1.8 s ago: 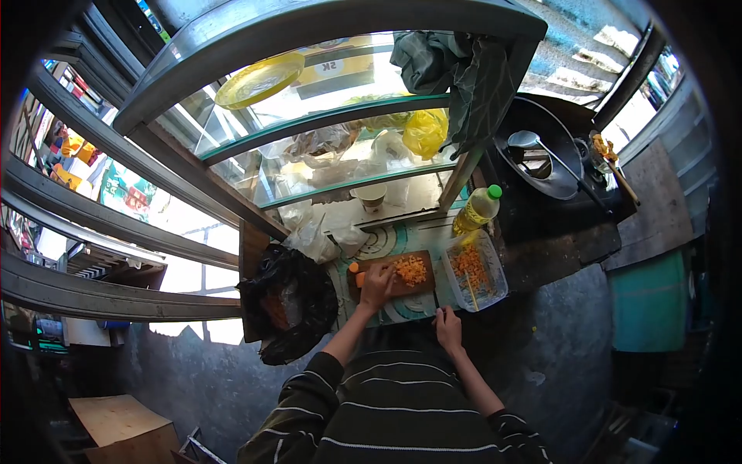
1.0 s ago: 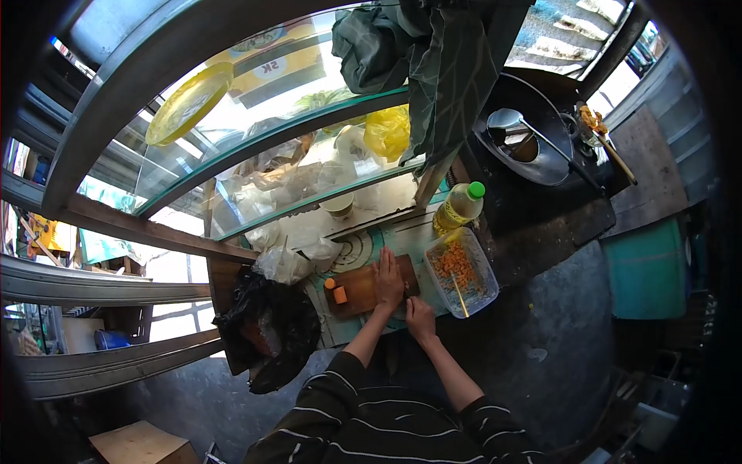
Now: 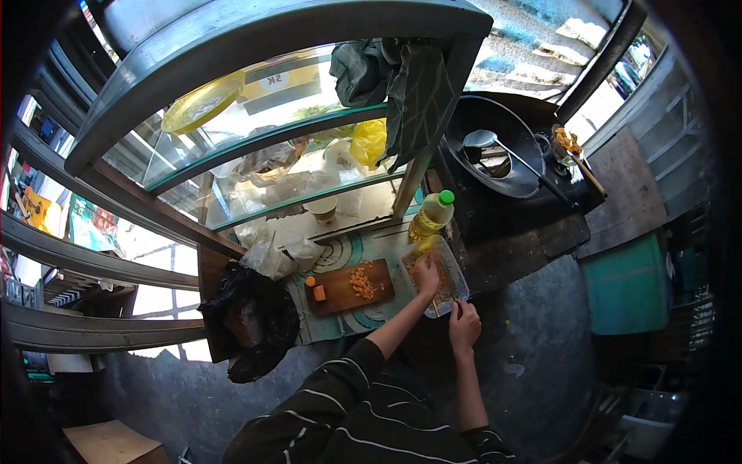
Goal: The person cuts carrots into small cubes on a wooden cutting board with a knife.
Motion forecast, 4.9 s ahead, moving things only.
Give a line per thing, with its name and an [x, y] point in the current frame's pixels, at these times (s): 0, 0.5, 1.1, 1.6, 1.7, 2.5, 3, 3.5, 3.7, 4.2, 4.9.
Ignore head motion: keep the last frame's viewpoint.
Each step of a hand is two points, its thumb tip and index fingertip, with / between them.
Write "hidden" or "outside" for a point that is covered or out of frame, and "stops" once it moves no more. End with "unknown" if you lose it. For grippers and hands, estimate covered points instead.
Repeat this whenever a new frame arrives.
kitchen knife: [451, 292] [450, 294] [392, 292] [383, 281] [383, 285] [390, 297] [378, 296] [375, 300] [375, 299] [368, 300] [452, 292]
left hand: [432, 253]/[431, 252] [440, 257]/[440, 258] [358, 270]/[358, 271] [367, 269]/[365, 260] [369, 274]/[367, 268] [363, 258]/[363, 257] [360, 272]/[358, 266] [370, 274]/[361, 256] [366, 277]/[365, 255] [365, 278]/[365, 252] [435, 261]/[436, 253]
right hand: [457, 304]/[458, 302] [456, 307]/[458, 304] [397, 299]/[400, 299] [391, 293]/[394, 290] [392, 297]/[394, 294] [394, 307]/[395, 306] [381, 302]/[383, 300] [378, 304]/[379, 300] [378, 303]/[379, 300] [370, 305]/[370, 300] [453, 308]/[457, 303]

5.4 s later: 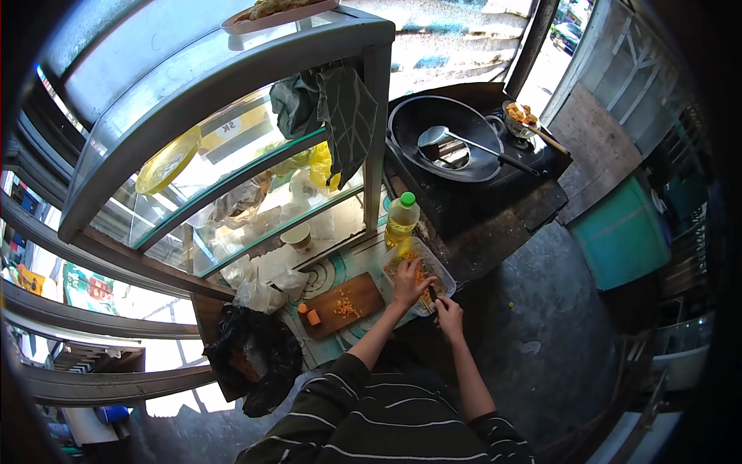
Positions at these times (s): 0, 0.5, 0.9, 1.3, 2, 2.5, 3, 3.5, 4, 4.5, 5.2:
kitchen knife: [432, 293] [434, 298] [432, 298] [376, 323] [362, 315] [356, 316] [358, 310] [429, 289] [436, 293] [390, 314] [356, 307]
left hand: [429, 273]/[419, 258] [428, 265]/[417, 249] [410, 270]/[409, 264] [342, 297]/[338, 289] [345, 313]/[334, 300] [344, 309]/[340, 303] [344, 303]/[341, 294] [413, 276]/[411, 271] [421, 284]/[418, 282] [356, 294]/[349, 280] [340, 314]/[334, 307]
right hand: [438, 299]/[438, 296] [444, 311]/[439, 310] [437, 315]/[436, 312] [385, 330]/[383, 326] [366, 323]/[367, 322] [362, 323]/[362, 321] [366, 317]/[365, 314] [435, 297]/[437, 292] [442, 304]/[443, 299] [395, 322]/[396, 317] [370, 319]/[370, 315]

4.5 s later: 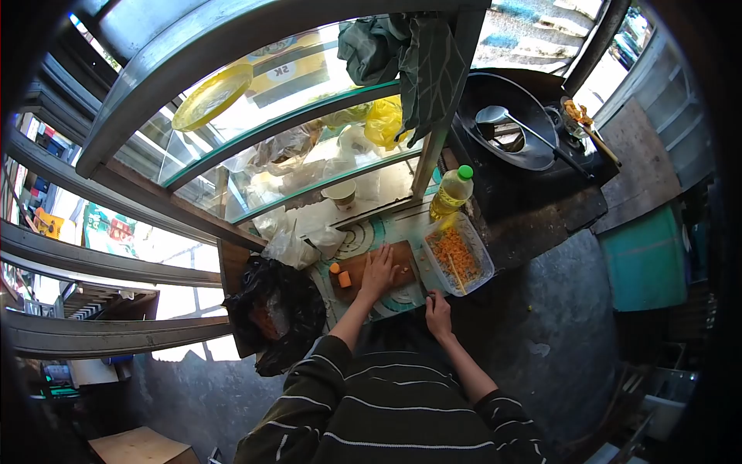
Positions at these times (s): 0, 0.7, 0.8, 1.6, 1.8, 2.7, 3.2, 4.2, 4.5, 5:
kitchen knife: [424, 288] [391, 276] [390, 277] [393, 276] [422, 265] [468, 282] [397, 287] [396, 295] [436, 279] [471, 281]
left hand: [393, 262]/[389, 247] [373, 280]/[368, 272] [375, 278]/[370, 272] [380, 268]/[380, 258] [410, 253]/[410, 245] [455, 248]/[453, 245] [378, 285]/[369, 279] [384, 281]/[382, 278] [429, 263]/[427, 259] [464, 262]/[463, 254]
right hand: [428, 297]/[429, 292] [404, 290]/[404, 286] [403, 291]/[403, 287] [404, 288]/[404, 283] [431, 279]/[431, 274] [478, 300]/[477, 295] [413, 300]/[412, 294] [408, 303]/[408, 297] [448, 294]/[449, 287] [477, 298]/[480, 292]

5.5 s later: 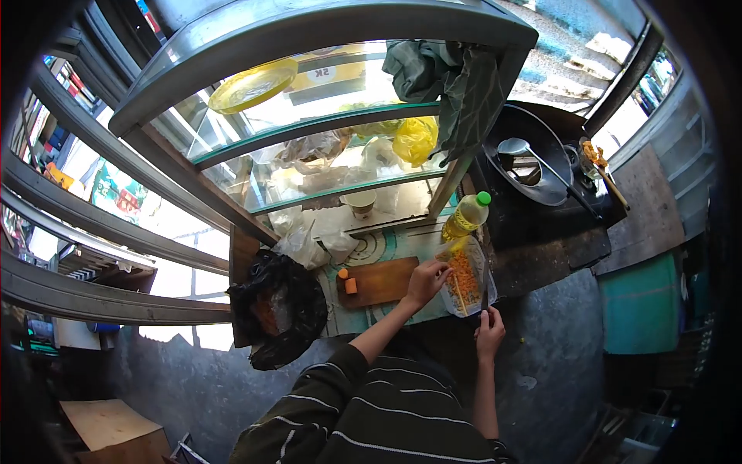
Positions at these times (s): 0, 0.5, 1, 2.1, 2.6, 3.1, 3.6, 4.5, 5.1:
kitchen knife: [485, 295] [412, 290] [408, 284] [403, 301] [401, 297] [402, 303] [400, 304] [394, 303] [400, 303]
carrot chunk: [343, 273] [342, 272] [390, 281] [391, 279] [392, 280] [390, 280] [390, 281] [387, 282] [383, 279]
left hand: [449, 270]/[446, 268] [345, 273]/[337, 266] [394, 289]/[390, 275] [392, 284]/[388, 275] [393, 284]/[389, 275] [391, 283]/[388, 276] [390, 283]/[387, 276] [390, 284]/[387, 277] [382, 282]/[379, 274]
right hand: [485, 312]/[486, 307] [424, 308]/[427, 312] [419, 299]/[419, 310] [409, 308]/[413, 318] [406, 305]/[408, 313] [410, 309]/[411, 317] [404, 310]/[408, 318] [402, 306]/[404, 315] [411, 317]/[413, 325]

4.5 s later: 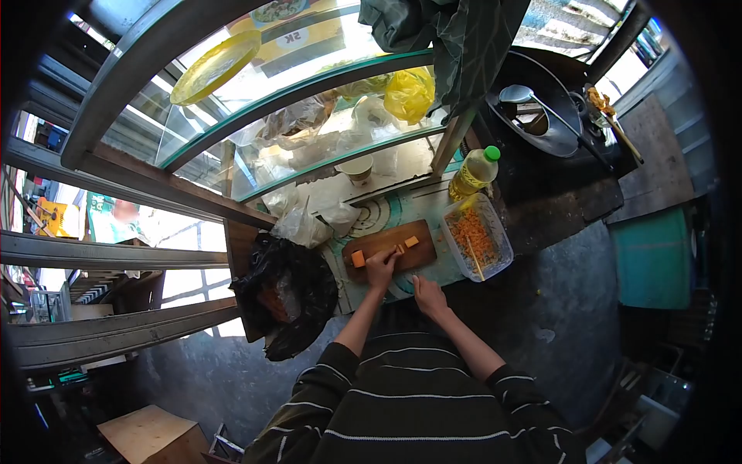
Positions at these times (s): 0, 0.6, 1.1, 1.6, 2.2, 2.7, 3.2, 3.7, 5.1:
kitchen knife: [406, 273] [412, 272] [436, 273] [438, 271] [436, 275] [434, 273] [441, 272] [426, 263] [410, 261]
carrot chunk: [395, 252] [391, 248] [356, 243] [353, 235] [355, 235] [353, 242] stops
carrot slice: [401, 248] [401, 248] [401, 248] [383, 244] [364, 240] stops
left hand: [399, 253]/[395, 246] [390, 252]/[387, 244] [359, 250]/[357, 240] [389, 249]/[380, 236] [352, 235]/[348, 234] [355, 245]/[354, 242] [391, 241]/[388, 233] [395, 245]/[387, 249] [402, 254]/[397, 241]
right hand: [414, 276]/[418, 284] [426, 287]/[428, 294] [444, 280]/[444, 289] [444, 279]/[444, 288] [443, 284]/[442, 293] [440, 280]/[440, 288] [446, 280]/[443, 290] [437, 276]/[434, 288] [414, 269]/[415, 280]

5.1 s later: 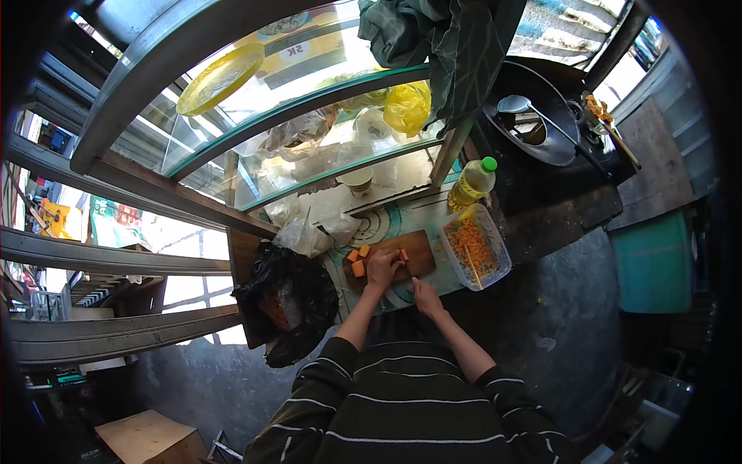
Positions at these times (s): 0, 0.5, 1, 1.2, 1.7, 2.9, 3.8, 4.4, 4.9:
kitchen knife: [409, 270] [416, 274] [421, 270] [434, 273] [439, 273] [420, 282] [418, 278] [419, 272] [416, 271]
left hand: [401, 264]/[397, 251] [400, 263]/[400, 234] [408, 267]/[406, 261] [412, 257]/[410, 251] [415, 262]/[417, 258] [411, 261]/[411, 258] stops
right hand: [413, 278]/[415, 290] [423, 282]/[421, 293] [427, 281]/[425, 297] [438, 278]/[434, 294] [445, 283]/[439, 300] [428, 288]/[428, 298] [426, 285]/[430, 294] stops

